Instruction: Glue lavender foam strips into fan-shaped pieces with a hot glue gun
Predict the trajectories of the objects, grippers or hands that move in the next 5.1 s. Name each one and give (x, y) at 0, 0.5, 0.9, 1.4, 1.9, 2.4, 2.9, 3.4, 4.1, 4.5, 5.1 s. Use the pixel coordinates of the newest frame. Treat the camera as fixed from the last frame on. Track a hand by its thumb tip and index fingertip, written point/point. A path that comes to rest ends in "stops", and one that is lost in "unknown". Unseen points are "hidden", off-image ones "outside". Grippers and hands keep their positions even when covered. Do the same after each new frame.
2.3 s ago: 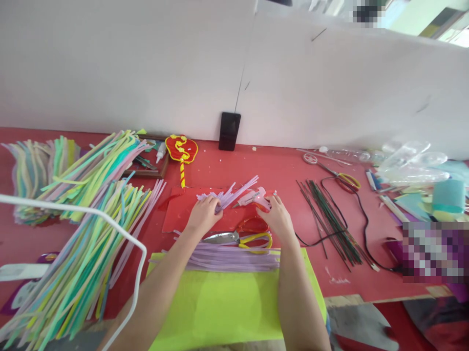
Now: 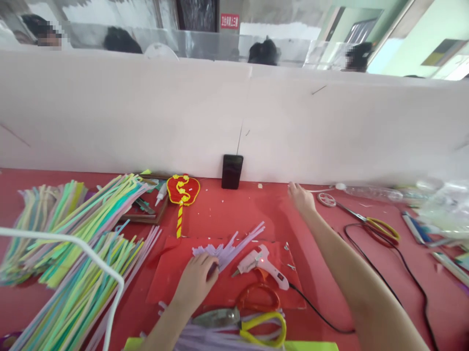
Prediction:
long translucent glue stick: (314, 191) (297, 244) (252, 275) (243, 315) (262, 260) (194, 283) (271, 274) (288, 265) (336, 271) stops
left hand: (213, 267)/(218, 268) (221, 265)/(227, 260) (258, 258)/(263, 266) (193, 235)/(186, 245) (185, 273)/(187, 250) (174, 253)/(181, 251) (272, 283)/(270, 287) (270, 272)/(277, 274) (257, 262)/(254, 256) (256, 264)/(255, 253) (247, 241)/(246, 256)
right hand: (291, 189)/(289, 186) (295, 267)/(283, 250) (255, 323)/(242, 307) outside/(296, 341) (318, 319)/(309, 311) (314, 296)/(290, 290) (271, 276)/(260, 270) (284, 263)/(282, 265) (342, 266)/(320, 255) (325, 259)/(316, 255) (326, 260)/(316, 259)

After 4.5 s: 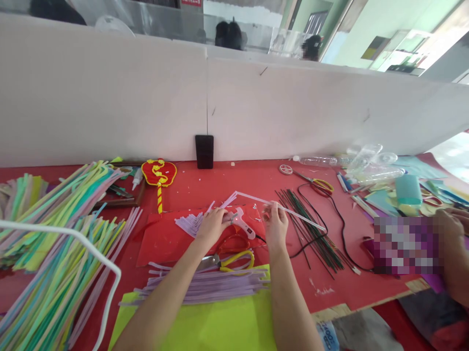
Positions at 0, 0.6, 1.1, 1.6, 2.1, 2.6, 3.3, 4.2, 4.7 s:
pink hot glue gun: (237, 217) (237, 217) (237, 217) (237, 217) (235, 216) (233, 218) (237, 219) (238, 225) (239, 229)
long translucent glue stick: (282, 208) (283, 209) (282, 210) (270, 225) (257, 240) (257, 239) (292, 213) (295, 212) (300, 209)
left hand: (230, 223)/(229, 216) (220, 203)/(220, 215) (245, 232)/(252, 230) (219, 211)/(225, 207) (220, 209)/(225, 206) (230, 214)/(229, 213) (236, 224)/(235, 218) (236, 227)/(236, 226) (237, 233)/(238, 227)

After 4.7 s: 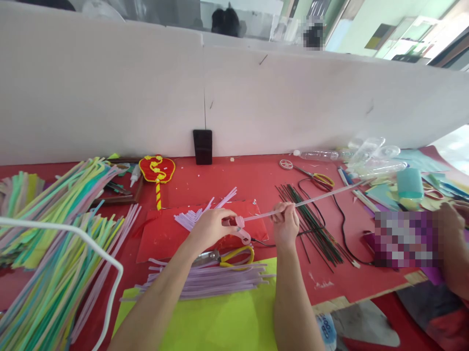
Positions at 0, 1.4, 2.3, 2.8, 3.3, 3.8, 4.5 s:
long translucent glue stick: (300, 204) (294, 206) (289, 205) (316, 210) (317, 212) (287, 207) (299, 206)
left hand: (236, 229)/(238, 223) (244, 229)/(241, 225) (245, 228)/(242, 224) (246, 232)/(243, 229) (245, 229)/(242, 225) (241, 222)/(241, 216) (242, 222)/(241, 219)
right hand: (294, 204)/(281, 213) (294, 204)/(279, 213) (278, 207)/(270, 210) (284, 212)/(272, 220) (282, 212)/(272, 221) (272, 207)/(266, 208) (271, 208)/(263, 216)

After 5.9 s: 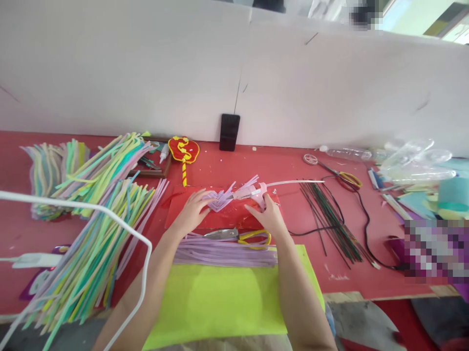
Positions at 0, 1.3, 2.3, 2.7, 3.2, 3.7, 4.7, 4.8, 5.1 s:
pink hot glue gun: (255, 192) (247, 198) (242, 199) (241, 199) (272, 193) (265, 194) (260, 198) stops
long translucent glue stick: (295, 182) (282, 181) (275, 180) (275, 178) (303, 189) (298, 187) (295, 190) stops
left hand: (207, 207)/(216, 200) (212, 209)/(216, 207) (214, 209)/(215, 206) (213, 208)/(215, 206) (213, 207)/(215, 205) (220, 218)/(220, 202) (208, 209)/(216, 201) (206, 204)/(214, 198) (200, 199)/(206, 194)
right hand: (246, 206)/(258, 204) (250, 209)/(253, 204) (245, 210)/(248, 205) (244, 211)/(247, 206) (269, 202)/(278, 206) (263, 204)/(269, 198) (245, 219)/(246, 221) (233, 243)/(231, 244) (236, 235)/(234, 244)

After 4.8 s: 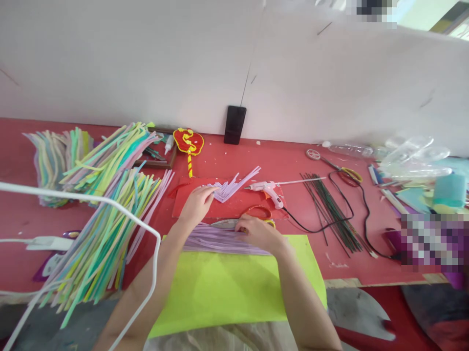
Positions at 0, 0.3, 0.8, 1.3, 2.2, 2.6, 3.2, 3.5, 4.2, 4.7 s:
pink hot glue gun: (267, 189) (267, 189) (267, 189) (263, 186) (284, 181) stops
long translucent glue stick: (300, 181) (300, 181) (300, 181) (303, 180) (314, 174) stops
single lavender strip: hidden (241, 227) (247, 192) (228, 197) (227, 191) (228, 191) (236, 193) (240, 189) (235, 199) (228, 205)
left hand: (213, 194)/(220, 189) (207, 189)/(213, 185) (211, 190)/(214, 183) (210, 186)/(212, 186) (205, 184)/(206, 183) (206, 184)/(205, 183) (219, 192)/(217, 191) (208, 185)/(205, 186) (196, 183)/(195, 185) (186, 182)/(190, 183)
right hand: (239, 232)/(237, 233) (242, 225)/(240, 233) (263, 199)/(258, 200) (262, 185)/(261, 181) (291, 194)/(291, 188) (289, 188)/(287, 183) (246, 188)/(239, 195) (253, 186)/(246, 191) (239, 200)/(231, 205) (230, 210)/(221, 210)

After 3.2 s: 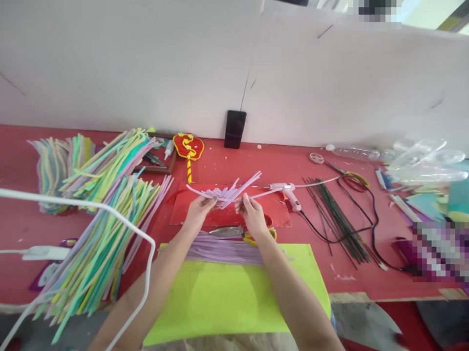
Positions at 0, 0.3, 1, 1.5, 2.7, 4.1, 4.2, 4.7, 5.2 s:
single lavender strip: (234, 200) (239, 196) (233, 207) (227, 212) (229, 210) (237, 200) (238, 200) (234, 192) (232, 190)
left hand: (217, 199)/(216, 198) (206, 192)/(203, 192) (194, 189)/(193, 191) (184, 188)/(189, 190) (181, 188)/(183, 186) (204, 191)/(209, 186) (206, 192)/(211, 189) (202, 191)/(203, 188) (194, 191)/(194, 186)
right hand: (245, 195)/(238, 202) (253, 193)/(245, 199) (238, 209)/(229, 213) (229, 218)/(220, 218) (231, 213)/(222, 214) (244, 198)/(236, 204) (247, 196)/(238, 201) (276, 188)/(264, 190) (272, 190)/(261, 194)

